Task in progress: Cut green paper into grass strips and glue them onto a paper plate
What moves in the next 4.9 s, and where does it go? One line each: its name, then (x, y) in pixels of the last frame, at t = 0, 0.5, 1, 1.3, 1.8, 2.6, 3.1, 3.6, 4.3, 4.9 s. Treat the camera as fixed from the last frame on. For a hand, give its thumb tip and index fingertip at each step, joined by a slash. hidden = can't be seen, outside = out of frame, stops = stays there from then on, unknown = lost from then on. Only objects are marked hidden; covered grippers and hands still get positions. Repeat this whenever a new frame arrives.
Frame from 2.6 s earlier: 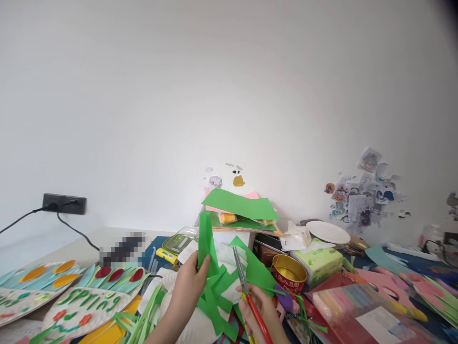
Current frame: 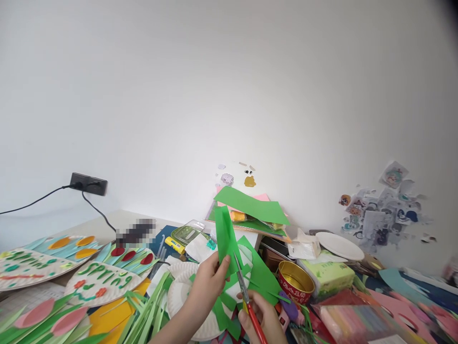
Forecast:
folded green paper piece: (226, 240) (228, 243) (229, 245) (233, 249) (231, 253) (237, 260) (234, 265) (235, 267) (236, 269) (239, 275)
left hand: (233, 254)/(228, 267) (235, 256)/(228, 269) (233, 256)/(228, 270) (234, 258)/(229, 272) (237, 258)/(233, 274) (246, 264)/(241, 281) (241, 261)/(239, 268) (240, 260)/(236, 272) (242, 262)/(237, 274) (248, 266)/(242, 278)

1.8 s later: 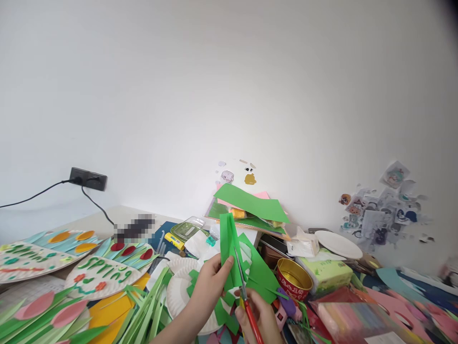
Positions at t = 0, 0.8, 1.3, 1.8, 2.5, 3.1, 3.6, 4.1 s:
folded green paper piece: (230, 249) (236, 257) (232, 262) (234, 264) (234, 266) (237, 271) (237, 272) (240, 275)
left hand: (236, 255)/(232, 270) (245, 261)/(240, 277) (240, 258)/(237, 264) (239, 257)/(235, 269) (241, 259)/(235, 271) (247, 263)/(240, 275) (247, 263)/(240, 275) (249, 266)/(241, 280)

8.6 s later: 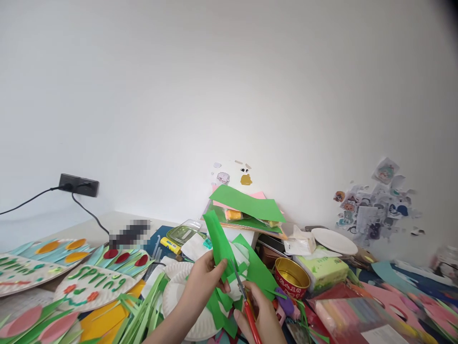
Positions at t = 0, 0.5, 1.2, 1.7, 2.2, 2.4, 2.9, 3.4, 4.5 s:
folded green paper piece: (220, 245) (221, 244) (221, 245) (220, 245) (220, 244) (219, 244) (224, 248) (229, 254) (230, 264)
left hand: (232, 256)/(227, 259) (231, 257)/(225, 263) (232, 257)/(227, 264) (229, 255)/(226, 263) (229, 253)/(226, 262) (229, 253)/(226, 262) (234, 258)/(231, 268) (238, 262)/(235, 275) (235, 258)/(226, 275)
right hand: (238, 313)/(237, 287) (236, 318)/(235, 291) (236, 315)/(235, 292) (235, 312)/(235, 294) (233, 311)/(235, 300) (231, 311)/(235, 302) (232, 309)/(235, 299) (233, 305)/(235, 301) (229, 309)/(232, 305)

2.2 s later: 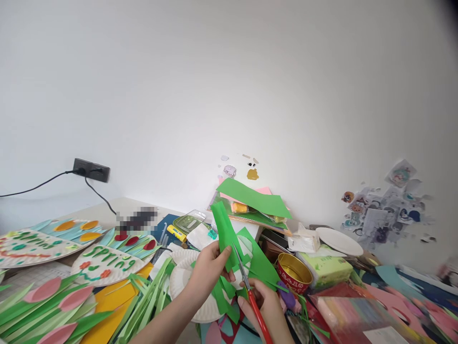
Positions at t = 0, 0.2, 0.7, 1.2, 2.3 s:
folded green paper piece: (226, 234) (225, 234) (230, 238) (235, 245) (235, 254)
left hand: (235, 244)/(232, 252) (235, 244)/(231, 252) (240, 248)/(236, 258) (244, 253)/(240, 265) (241, 249)/(231, 265)

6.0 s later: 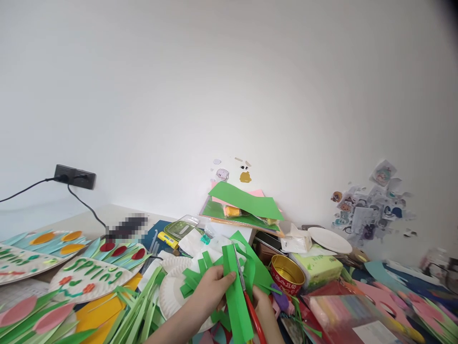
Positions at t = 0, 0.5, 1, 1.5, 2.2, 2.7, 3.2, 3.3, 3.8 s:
red and yellow handled scissors: hidden hidden (267, 287) (252, 293) (242, 295) (241, 298) stops
folded green paper piece: (237, 291) (237, 293) (214, 260) (232, 276) (211, 234) (224, 240) stops
left hand: (243, 268)/(236, 285) (242, 267)/(232, 283) (220, 243)/(214, 259) (237, 259)/(227, 277) (219, 244)/(212, 261) (226, 254)/(217, 271) (227, 253)/(218, 269) (227, 254)/(218, 270) (227, 253)/(222, 268)

